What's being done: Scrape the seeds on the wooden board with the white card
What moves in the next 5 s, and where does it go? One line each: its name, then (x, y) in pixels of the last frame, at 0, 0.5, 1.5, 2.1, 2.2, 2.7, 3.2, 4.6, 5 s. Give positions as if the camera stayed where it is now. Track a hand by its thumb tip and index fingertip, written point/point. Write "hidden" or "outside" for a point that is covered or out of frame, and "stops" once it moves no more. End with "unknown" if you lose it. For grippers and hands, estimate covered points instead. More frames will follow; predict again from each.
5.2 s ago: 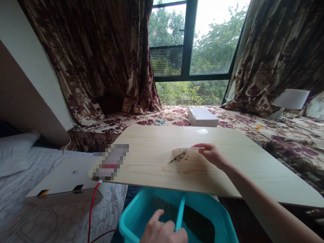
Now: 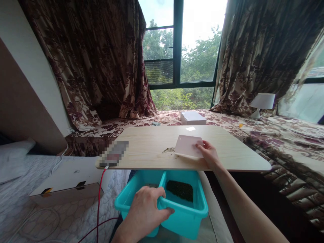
teal two-compartment bin: (161, 200) (161, 200) (159, 199) (156, 197) (157, 197) (169, 200) (172, 204) stops
left hand: (168, 209)/(164, 201) (167, 209)/(164, 202) (164, 207)/(162, 202) (162, 203)/(159, 200) (162, 203)/(159, 200) (175, 220)/(171, 210) (177, 229)/(175, 220) stops

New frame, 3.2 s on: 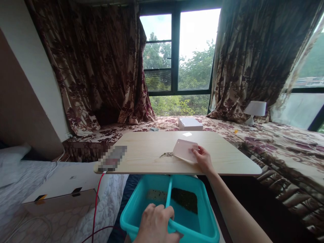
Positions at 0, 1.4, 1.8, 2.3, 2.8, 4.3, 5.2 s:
teal two-compartment bin: (169, 208) (167, 209) (167, 209) (167, 208) (166, 210) (161, 206) (166, 208)
left hand: (173, 232)/(171, 223) (173, 234)/(170, 224) (171, 233)/(169, 223) (173, 233)/(169, 222) (172, 229)/(169, 218) (169, 217)/(166, 213) (172, 224)/(169, 217)

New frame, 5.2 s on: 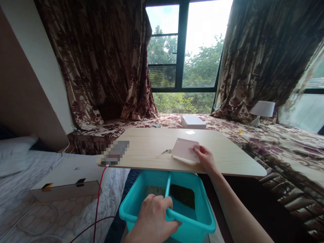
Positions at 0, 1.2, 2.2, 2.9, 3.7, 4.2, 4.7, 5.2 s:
white plastic card: (186, 150) (182, 150) (180, 155) (192, 148) (191, 149) (191, 149) stops
teal two-compartment bin: (167, 203) (157, 198) (154, 197) (167, 203) (166, 203) (167, 203) (167, 203) (173, 201)
left hand: (173, 219)/(170, 212) (163, 206)/(160, 205) (161, 203)/(157, 204) (172, 217)/(170, 210) (173, 218)/(170, 212) (173, 219)/(170, 212) (173, 219)/(170, 211) (183, 212)/(178, 205)
right hand: (193, 147)/(193, 146) (189, 147)/(189, 146) (188, 150)/(185, 150) (200, 146)/(199, 145) (199, 146)/(198, 146) (198, 147)/(198, 146) (197, 147)/(197, 146) (197, 149)/(196, 148)

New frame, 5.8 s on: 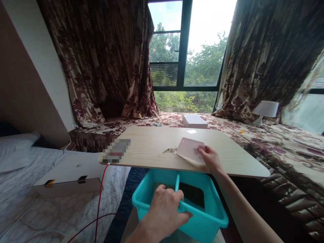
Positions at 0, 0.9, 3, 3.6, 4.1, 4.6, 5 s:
teal two-compartment bin: (178, 201) (178, 202) hidden (168, 197) (167, 198) (165, 198) (164, 198)

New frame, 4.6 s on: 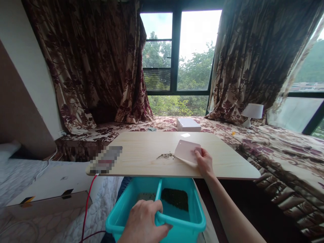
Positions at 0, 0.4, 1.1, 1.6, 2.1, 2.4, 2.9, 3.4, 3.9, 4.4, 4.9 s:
left hand: (163, 223)/(160, 218) (162, 222)/(160, 217) (161, 220)/(158, 218) (160, 219)/(157, 218) (160, 217)/(157, 216) (160, 216)/(156, 216) (158, 216)/(155, 216) stops
right hand: (195, 150)/(194, 148) (194, 149)/(193, 148) (193, 150)/(193, 150) (194, 150)/(193, 150) (193, 152)/(192, 151) (194, 153)/(192, 153) (189, 149)/(187, 150) (192, 150)/(190, 150) (191, 145)/(190, 147) (192, 148)/(191, 149) (191, 148)/(190, 149)

